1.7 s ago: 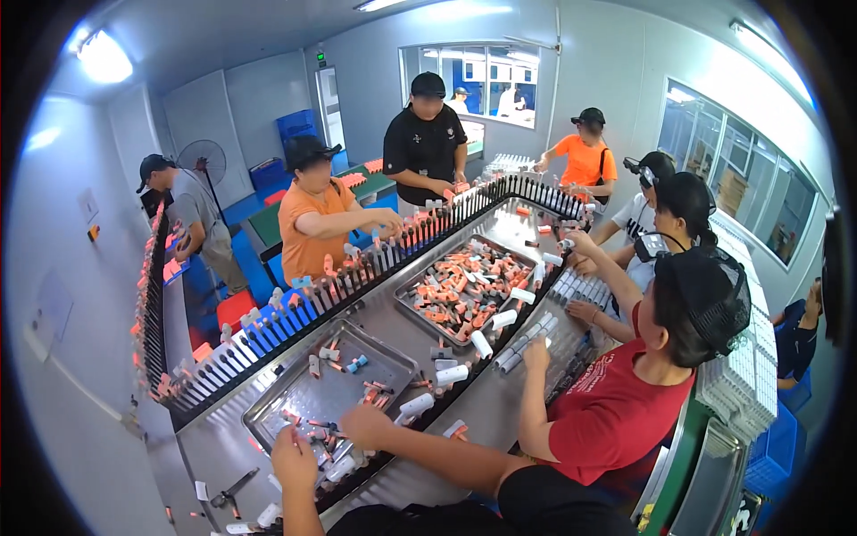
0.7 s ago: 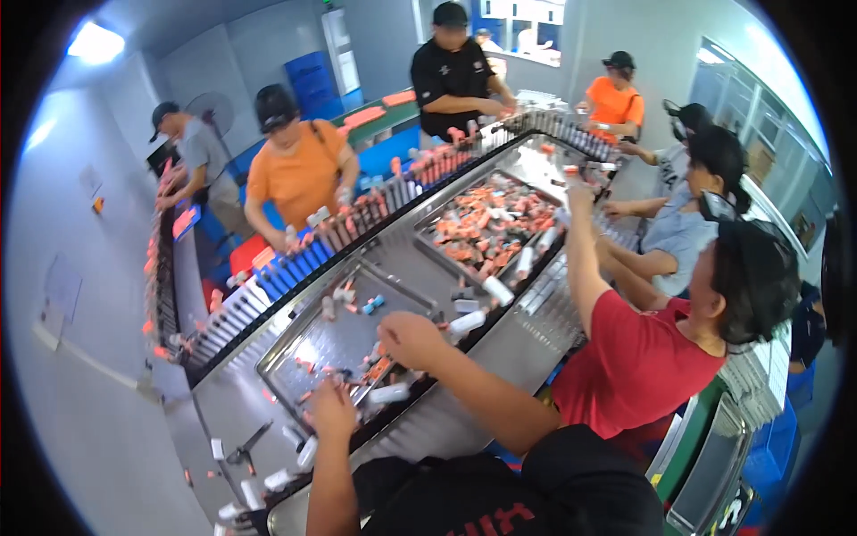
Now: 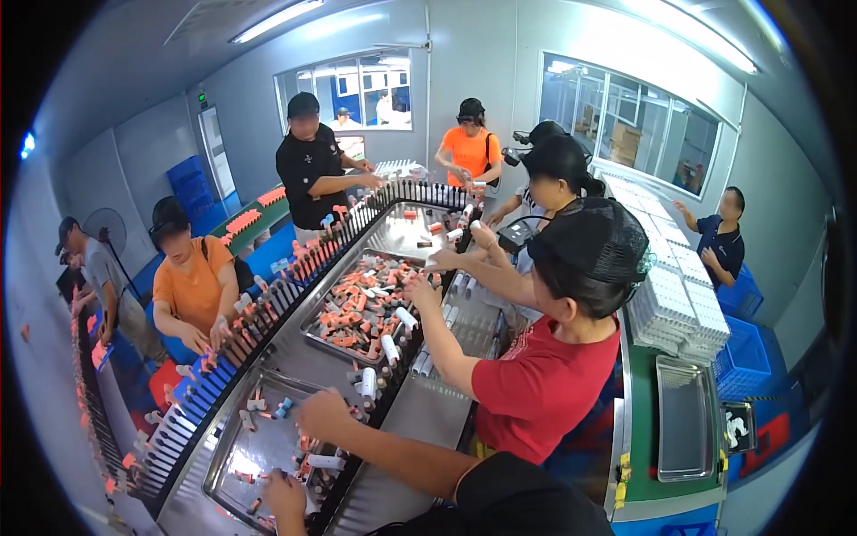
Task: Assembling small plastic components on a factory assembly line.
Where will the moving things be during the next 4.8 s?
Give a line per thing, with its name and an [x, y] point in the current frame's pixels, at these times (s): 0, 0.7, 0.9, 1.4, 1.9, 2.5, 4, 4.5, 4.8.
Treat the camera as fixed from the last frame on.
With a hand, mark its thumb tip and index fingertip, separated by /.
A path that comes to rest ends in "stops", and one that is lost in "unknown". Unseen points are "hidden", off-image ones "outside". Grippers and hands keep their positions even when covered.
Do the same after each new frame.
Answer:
small orange and grey plastic peg: hidden hidden hidden hidden hidden hidden [355, 351] [353, 352] [358, 322]
left hand: [284, 474]/[279, 468] [283, 489]/[272, 482] [286, 467]/[276, 457] [288, 469]/[280, 466] [309, 455]/[298, 445] [317, 450]/[301, 441] [305, 436]/[292, 422] [318, 426]/[305, 412] [315, 438]/[308, 429]
right hand: [302, 424]/[311, 424] [283, 436]/[295, 438] [299, 442]/[309, 442] [296, 408]/[304, 408] [314, 397]/[321, 398] [301, 396]/[312, 404] [353, 350]/[366, 357] [358, 346]/[368, 351] [354, 330]/[361, 336]

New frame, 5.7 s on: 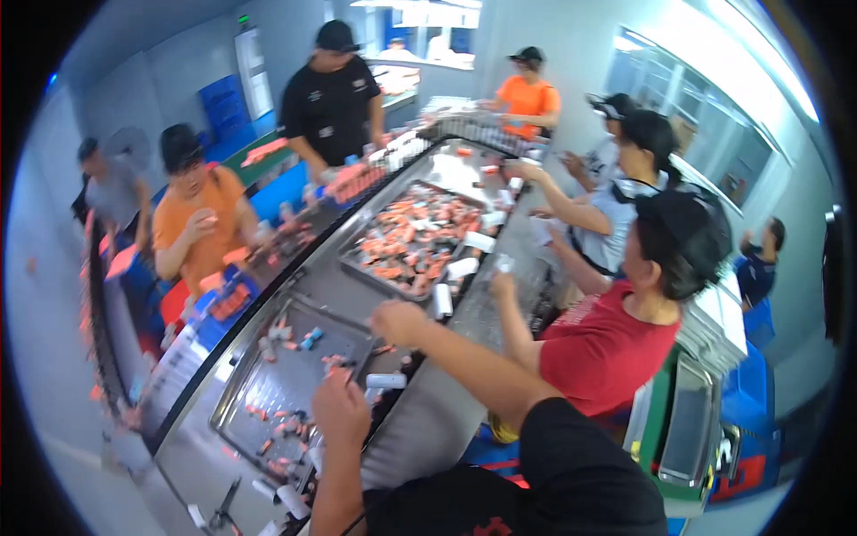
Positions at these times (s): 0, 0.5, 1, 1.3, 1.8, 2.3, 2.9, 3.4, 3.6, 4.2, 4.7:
small orange and grey plastic peg: hidden [363, 314] [364, 295] [397, 323] [388, 301] hidden hidden hidden hidden hidden hidden
left hand: [349, 391]/[340, 378] [356, 397]/[349, 381] [346, 390]/[337, 377] [371, 384]/[361, 368] [369, 389]/[363, 384] [354, 391]/[347, 385] [350, 390]/[337, 378] [364, 386]/[354, 376] [369, 378]/[360, 369] [361, 370]/[350, 358] [405, 368]/[382, 349]
right hand: [371, 321]/[382, 320] [368, 313]/[379, 314] [371, 297]/[379, 298] [391, 322]/[401, 322] [392, 299]/[404, 306] [382, 311]/[390, 315] [406, 249]/[409, 253] [402, 286]/[409, 289] [386, 288]/[391, 291] [410, 276]/[418, 280] [417, 274]/[422, 277]

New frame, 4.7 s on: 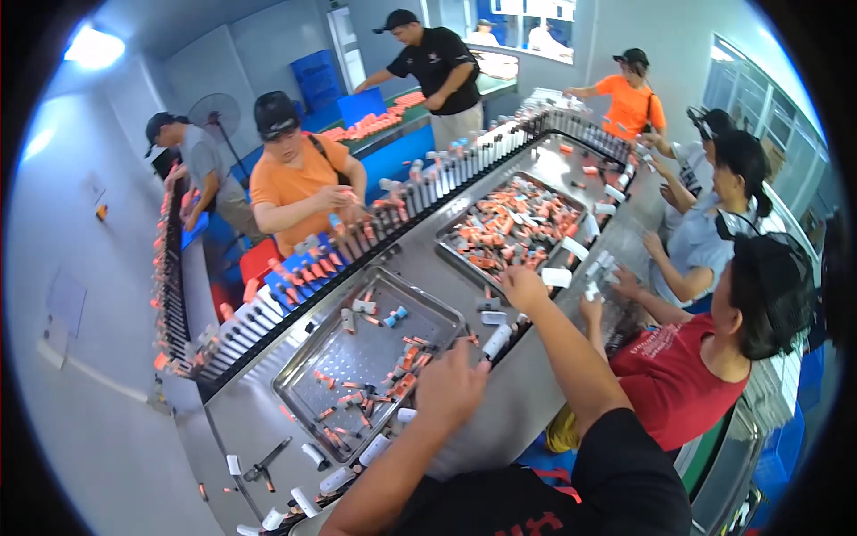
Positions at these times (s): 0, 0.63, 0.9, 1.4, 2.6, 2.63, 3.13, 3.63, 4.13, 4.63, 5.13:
left hand: [478, 366]/[456, 344] [444, 370]/[432, 349] [452, 368]/[437, 343] [441, 371]/[432, 351] [423, 360]/[414, 345] [431, 357]/[422, 340] [403, 380]/[403, 365] [430, 371]/[425, 355] [392, 376]/[384, 368] [419, 381]/[409, 376] [412, 385]/[409, 370]
right hand: [500, 270]/[504, 273] [477, 279]/[481, 285] [496, 275]/[503, 280] [495, 285]/[496, 287] [488, 306]/[492, 306] [488, 314]/[492, 312] [437, 314]/[448, 319] [457, 289]/[466, 293] [430, 310]/[437, 319] [403, 347]/[411, 349] [401, 333]/[406, 335]

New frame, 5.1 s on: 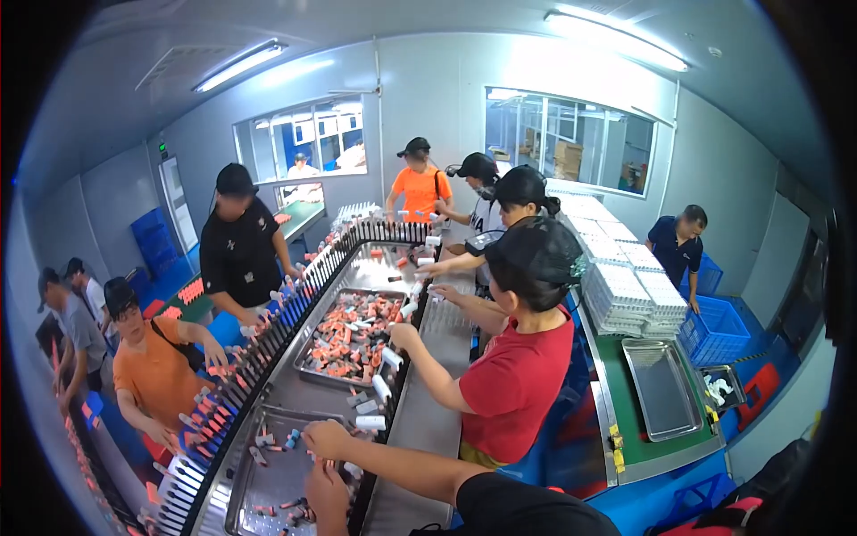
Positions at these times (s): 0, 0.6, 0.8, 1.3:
left hand: [331, 469]/[323, 461] [328, 503]/[313, 501] [316, 499]/[302, 492] [319, 510]/[309, 503]
right hand: [303, 436]/[308, 438] [314, 457]/[320, 458] [305, 455]/[315, 456] [292, 457]/[300, 456]

